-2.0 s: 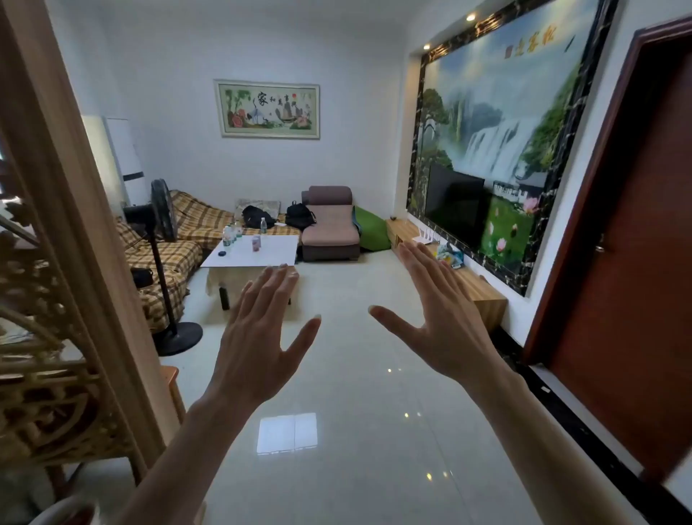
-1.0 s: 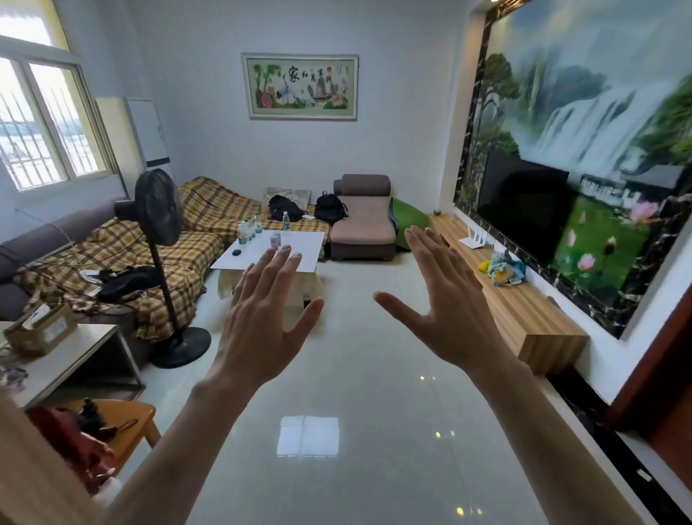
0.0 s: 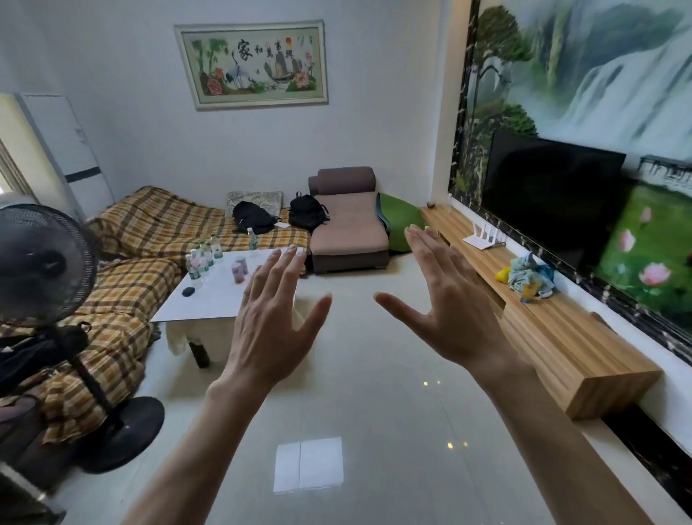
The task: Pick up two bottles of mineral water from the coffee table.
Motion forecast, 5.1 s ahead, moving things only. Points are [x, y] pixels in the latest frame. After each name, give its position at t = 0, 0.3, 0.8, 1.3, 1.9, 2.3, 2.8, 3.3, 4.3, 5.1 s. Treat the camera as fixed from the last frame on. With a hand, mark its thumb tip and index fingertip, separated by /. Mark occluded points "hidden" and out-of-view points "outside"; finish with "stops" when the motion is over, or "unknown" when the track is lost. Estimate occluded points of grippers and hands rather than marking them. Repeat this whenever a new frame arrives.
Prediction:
left hand: [326, 294]/[299, 251] [358, 222]/[337, 198] [344, 188]/[330, 172] [321, 166]/[311, 153] [329, 159]/[321, 150] [333, 149]/[326, 141] [321, 148]/[313, 142] [302, 148]/[294, 144] [266, 167]/[256, 166] [239, 190]/[229, 189]
right hand: [379, 293]/[410, 229] [397, 218]/[416, 178] [371, 182]/[383, 155] [340, 158]/[350, 139] [345, 152]/[353, 139] [347, 145]/[353, 133] [336, 144]/[339, 133] [317, 143]/[317, 134] [271, 161]/[263, 156] [247, 186]/[238, 182]

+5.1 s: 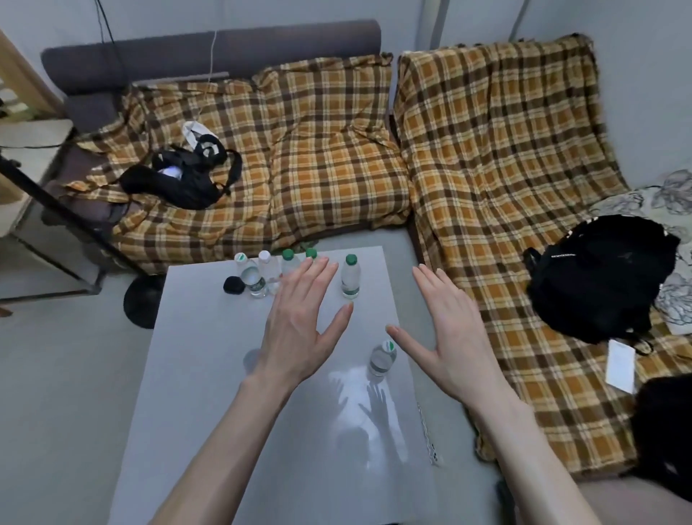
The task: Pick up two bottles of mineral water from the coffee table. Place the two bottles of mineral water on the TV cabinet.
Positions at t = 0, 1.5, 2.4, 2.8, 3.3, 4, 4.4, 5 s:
green-capped water bottle: [350, 277] [352, 274] [351, 375] [272, 478] outside hidden hidden hidden
water bottle with white and green cap: [381, 359] [381, 349] [403, 352] [348, 417] outside hidden hidden hidden
left hand: [345, 303]/[331, 264] [354, 272]/[353, 267] [353, 347]/[333, 353] [264, 474]/[232, 508] outside unknown
right hand: [392, 325]/[419, 271] [377, 341]/[385, 337] [403, 351]/[406, 335] [346, 426]/[339, 396] outside unknown

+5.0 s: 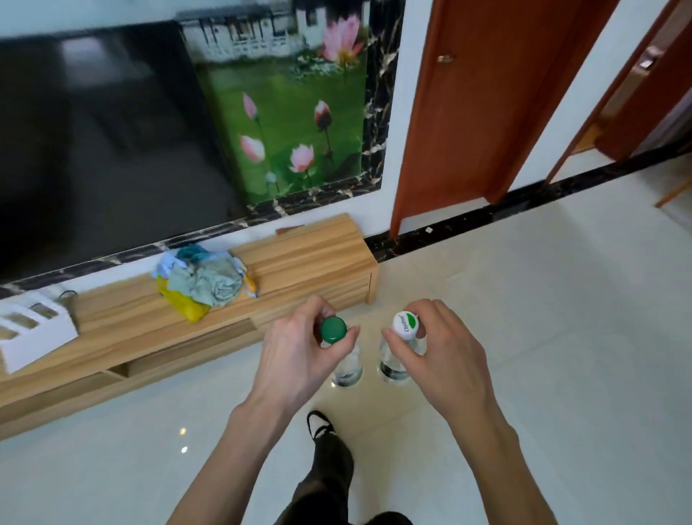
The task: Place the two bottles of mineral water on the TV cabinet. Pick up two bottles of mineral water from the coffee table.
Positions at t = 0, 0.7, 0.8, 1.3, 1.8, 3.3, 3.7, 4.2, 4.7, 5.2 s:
green-capped water bottle: [342, 355] [280, 210] [278, 201] [274, 167] [275, 186] [268, 217] [261, 182] hidden hidden hidden
water bottle with white and green cap: [398, 349] [309, 201] [306, 189] [298, 156] [290, 180] [281, 216] [281, 216] hidden hidden hidden
left hand: [356, 330]/[331, 328] [293, 196]/[274, 195] [291, 188]/[272, 187] [285, 165]/[269, 162] [280, 187]/[269, 187] [274, 217]/[263, 215] [261, 186]/[246, 182] [164, 168]/[115, 159] outside unknown
right hand: [387, 335]/[404, 323] [306, 196]/[317, 187] [302, 184]/[313, 177] [296, 152]/[306, 148] [288, 183]/[290, 177] [283, 216]/[283, 204] [274, 179]/[275, 162] [184, 134]/[163, 101] outside unknown

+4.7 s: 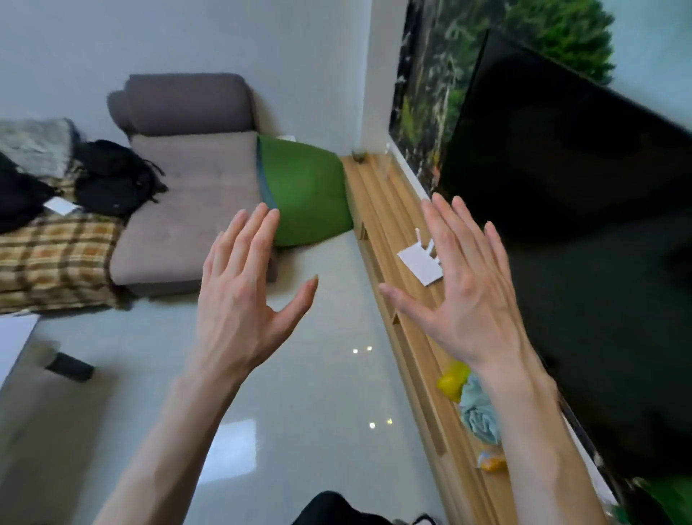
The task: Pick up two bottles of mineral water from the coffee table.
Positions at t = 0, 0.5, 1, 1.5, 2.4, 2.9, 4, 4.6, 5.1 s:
left hand: [308, 276]/[270, 215] [32, 215]/outside outside outside outside outside outside outside outside
right hand: [385, 283]/[433, 202] [102, 184]/[117, 108] outside outside outside outside outside outside outside

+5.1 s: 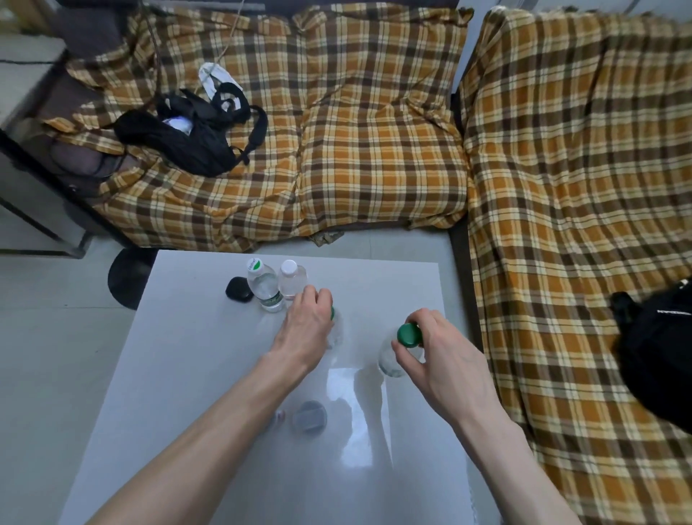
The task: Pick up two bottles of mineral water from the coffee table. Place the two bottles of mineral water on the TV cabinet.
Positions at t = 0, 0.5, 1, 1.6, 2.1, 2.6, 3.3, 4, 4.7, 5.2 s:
green-capped water bottle: [332, 327] [280, 477] hidden hidden hidden hidden hidden hidden hidden hidden
green-capped water bottle: [399, 351] [361, 442] hidden hidden hidden hidden hidden hidden hidden hidden
left hand: [325, 318]/[325, 305] [255, 436]/[225, 416] unknown
right hand: [396, 339]/[412, 335] [355, 464]/[391, 442] unknown

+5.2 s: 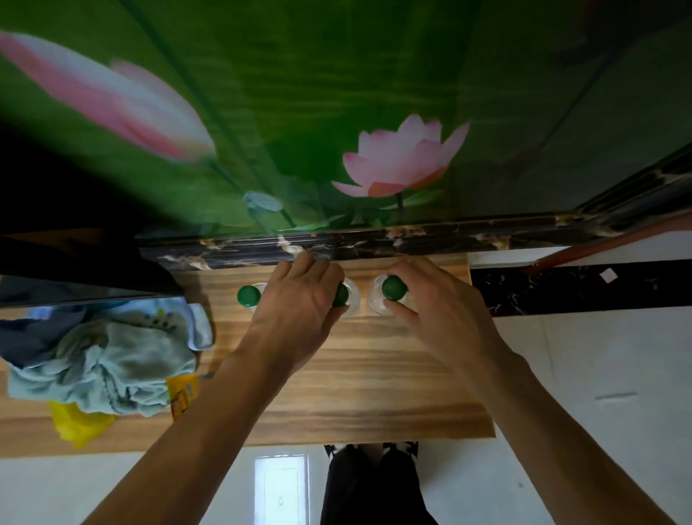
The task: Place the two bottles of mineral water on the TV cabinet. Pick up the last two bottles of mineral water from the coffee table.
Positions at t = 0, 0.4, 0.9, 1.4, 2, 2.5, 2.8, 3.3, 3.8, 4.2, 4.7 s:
green-capped water bottle: [345, 297] [343, 296] [342, 296] [340, 296] [336, 309] [336, 309] hidden hidden hidden hidden hidden
green-capped water bottle: [386, 293] [375, 294] [372, 296] [371, 294] [395, 372] hidden hidden hidden hidden hidden hidden
left hand: [345, 302]/[334, 282] [349, 293]/[336, 273] [350, 295]/[337, 277] [344, 301]/[330, 271] [312, 405]/[246, 305] unknown
right hand: [386, 303]/[388, 278] [379, 298]/[377, 276] [377, 299]/[370, 273] [373, 302]/[376, 263] [403, 416]/[425, 252] unknown

